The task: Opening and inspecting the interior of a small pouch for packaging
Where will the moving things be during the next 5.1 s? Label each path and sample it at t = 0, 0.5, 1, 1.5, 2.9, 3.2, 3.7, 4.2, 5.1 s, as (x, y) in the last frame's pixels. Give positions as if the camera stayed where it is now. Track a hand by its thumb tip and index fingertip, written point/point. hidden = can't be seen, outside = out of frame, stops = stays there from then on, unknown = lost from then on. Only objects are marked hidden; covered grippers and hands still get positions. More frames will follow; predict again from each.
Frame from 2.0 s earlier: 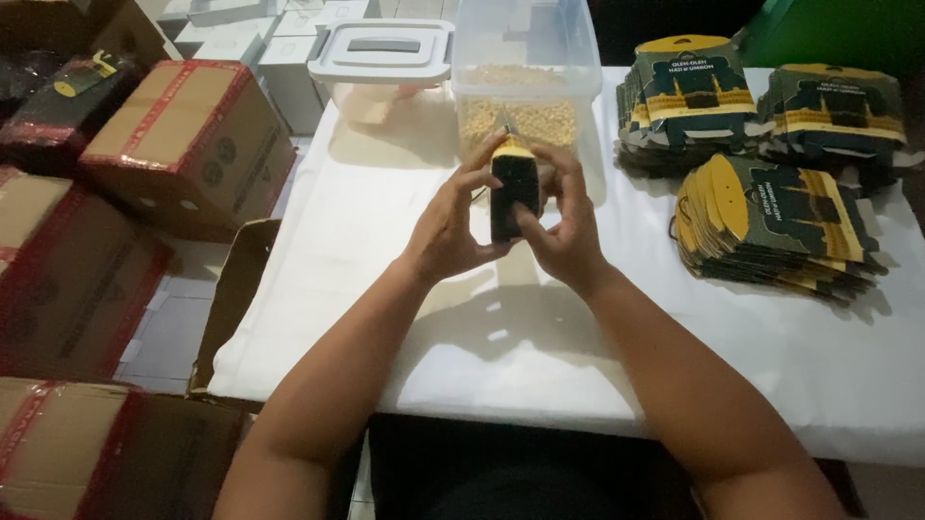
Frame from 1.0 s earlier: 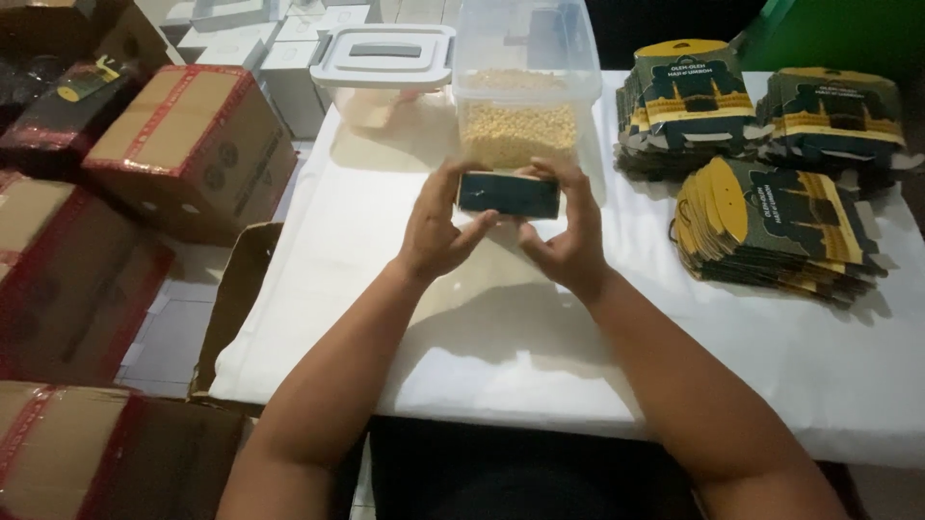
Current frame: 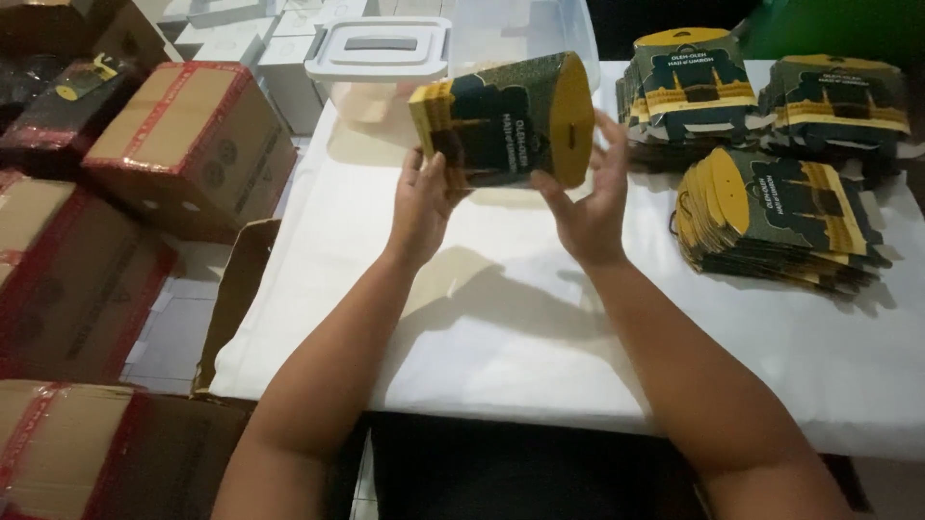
green and yellow cardboard pouch: (503, 126) (509, 189) (486, 176) (505, 201) (500, 200) (490, 206) (504, 202) (398, 197) hidden
left hand: (439, 149)/(445, 136) (511, 210)/(455, 125) (510, 215)/(438, 121) (517, 236)/(492, 138) (476, 184)/(470, 193) (472, 176)/(483, 188) (510, 210)/(503, 179) (389, 246)/(361, 200) (275, 192)/(255, 173)
right hand: (531, 183)/(581, 121) (529, 182)/(544, 143) (526, 178)/(544, 153) (532, 191)/(532, 194) (511, 208)/(542, 193) (468, 238)/(477, 171) (526, 193)/(534, 154) (489, 268)/(483, 233) (490, 277)/(485, 234)

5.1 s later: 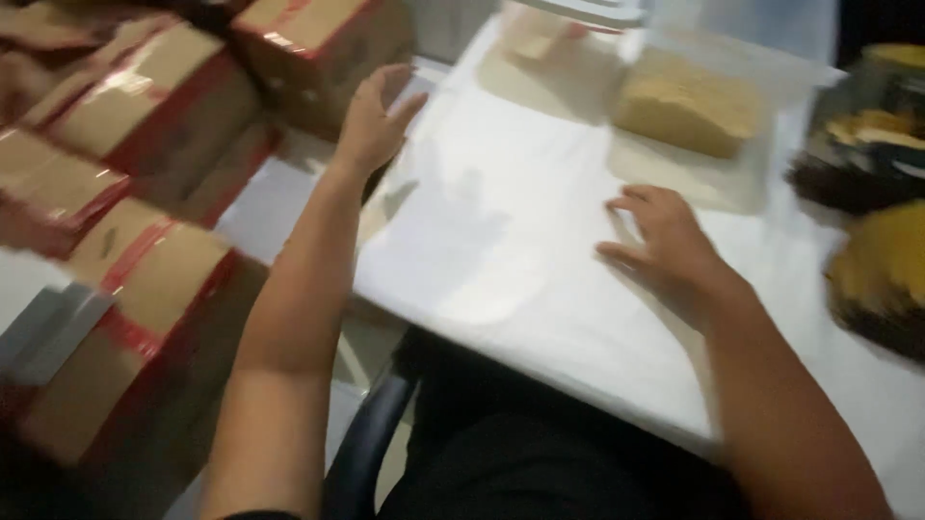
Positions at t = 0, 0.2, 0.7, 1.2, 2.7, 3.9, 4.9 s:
green and yellow cardboard pouch: (893, 260) (893, 260) outside outside (773, 146) (750, 162) (759, 160)
left hand: (421, 97)/(407, 72) (568, 110)/(560, 66) (631, 191)/(635, 140) (653, 171)/(660, 150) (677, 229)/(680, 112) (654, 140)/(681, 115) (674, 192)/(698, 181)
right hand: (600, 251)/(608, 206) (596, 248)/(610, 200) (906, 297)/outside outside (705, 190)/(848, 136) (716, 202)/(729, 157) (684, 197)/(708, 184)

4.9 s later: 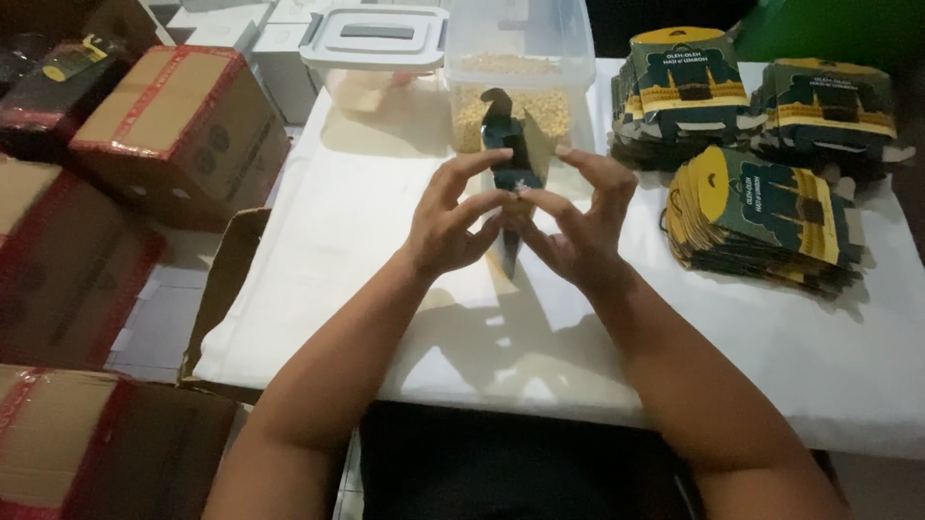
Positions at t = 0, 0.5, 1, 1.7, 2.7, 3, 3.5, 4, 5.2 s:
green and yellow cardboard pouch: (507, 181) (501, 190) (539, 173) (516, 171) (501, 157) (525, 187) (526, 190) (521, 189) (506, 189)
left hand: (510, 205)/(517, 193) (475, 185)/(433, 105) (525, 222)/(532, 180) (517, 211)/(513, 187) (492, 182)/(475, 143) (504, 202)/(511, 166) (517, 219)/(500, 181) (512, 216)/(501, 185) (515, 207)/(518, 193)
right hand: (510, 209)/(523, 194) (499, 223)/(538, 199) (551, 174)/(542, 173) (525, 197)/(552, 178) (531, 215)/(540, 169) (516, 198)/(531, 187) (510, 197)/(529, 193) (515, 191)/(528, 201) (520, 192)/(530, 190)

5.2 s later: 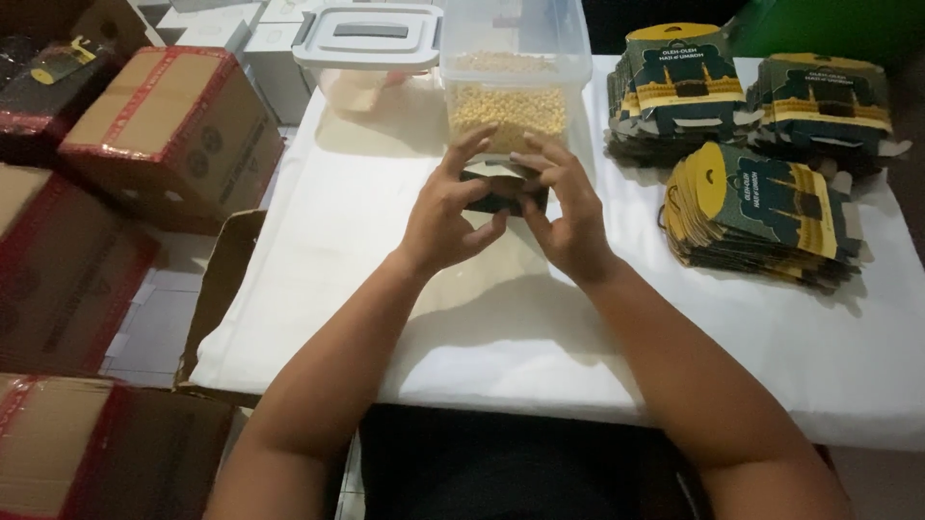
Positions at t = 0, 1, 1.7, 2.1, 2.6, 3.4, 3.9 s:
green and yellow cardboard pouch: (503, 189) (500, 165) (509, 170) (509, 182) (518, 188) (501, 180) (507, 185)
left hand: (512, 207)/(515, 193) (466, 167)/(462, 148) (514, 234)/(476, 129) (526, 239)/(506, 171) (527, 233)/(507, 189) (494, 201)/(473, 148) (497, 208)/(490, 156)
right hand: (517, 192)/(527, 190) (530, 180)/(540, 153) (494, 221)/(534, 174) (535, 221)/(521, 163) (525, 194)/(548, 140) (502, 207)/(547, 139) (508, 204)/(525, 161)

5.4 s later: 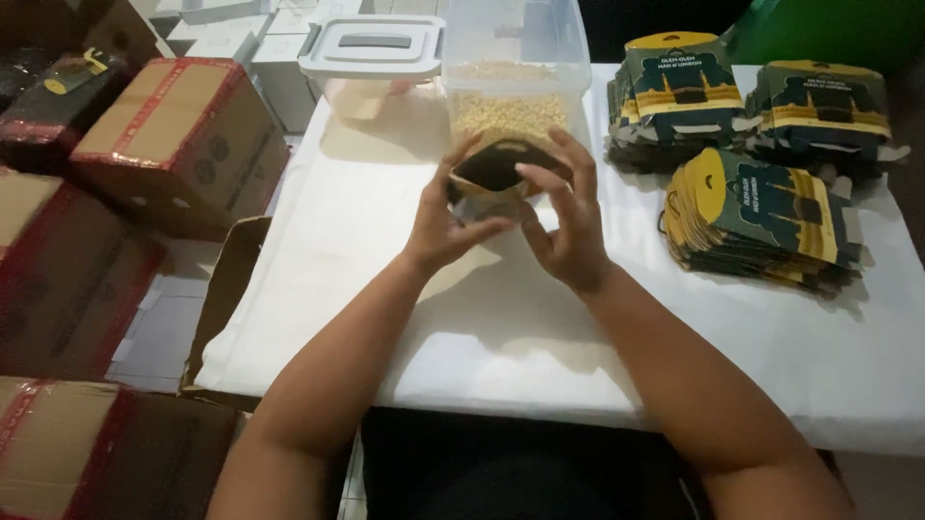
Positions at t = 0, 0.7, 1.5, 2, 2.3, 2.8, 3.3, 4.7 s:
green and yellow cardboard pouch: (502, 176) (493, 189) (488, 205) (488, 215) (486, 214) (501, 213) (336, 183) hidden
left hand: (517, 229)/(477, 128) (461, 186)/(470, 142) (453, 178)/(452, 166) (462, 171)/(461, 204) (445, 167)/(459, 208) (471, 176)/(502, 167) (335, 216)/(273, 166) (507, 224)/(507, 206)
right hand: (515, 197)/(518, 165) (513, 195)/(516, 176) (514, 205)/(523, 167) (480, 225)/(493, 179) (479, 220)/(484, 187) (535, 189)/(518, 171) (490, 272)/(484, 232) (662, 219)/(707, 174)

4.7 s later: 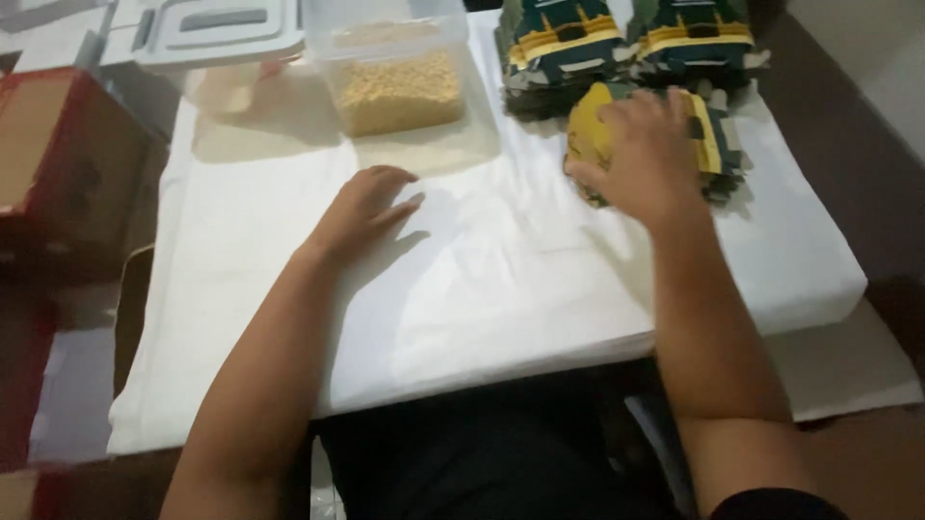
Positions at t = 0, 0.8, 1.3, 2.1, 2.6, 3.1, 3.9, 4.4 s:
green and yellow cardboard pouch: (653, 133) (460, 141) (309, 144) (342, 157) (346, 156) (361, 173) (338, 180) (333, 180)
left hand: (417, 200)/(416, 181) (327, 155)/(401, 178) (329, 130)/(326, 116) (412, 245)/(345, 110) (411, 210)/(325, 117) (367, 214)/(331, 116) (313, 188)/(346, 127) (318, 164)/(300, 157)
right hand: (566, 165)/(600, 112) (496, 142)/(505, 129) (441, 138)/(407, 118) (376, 251)/(363, 139) (385, 218)/(450, 98) (396, 189)/(395, 166) (422, 191)/(401, 155) (408, 205)/(413, 156)

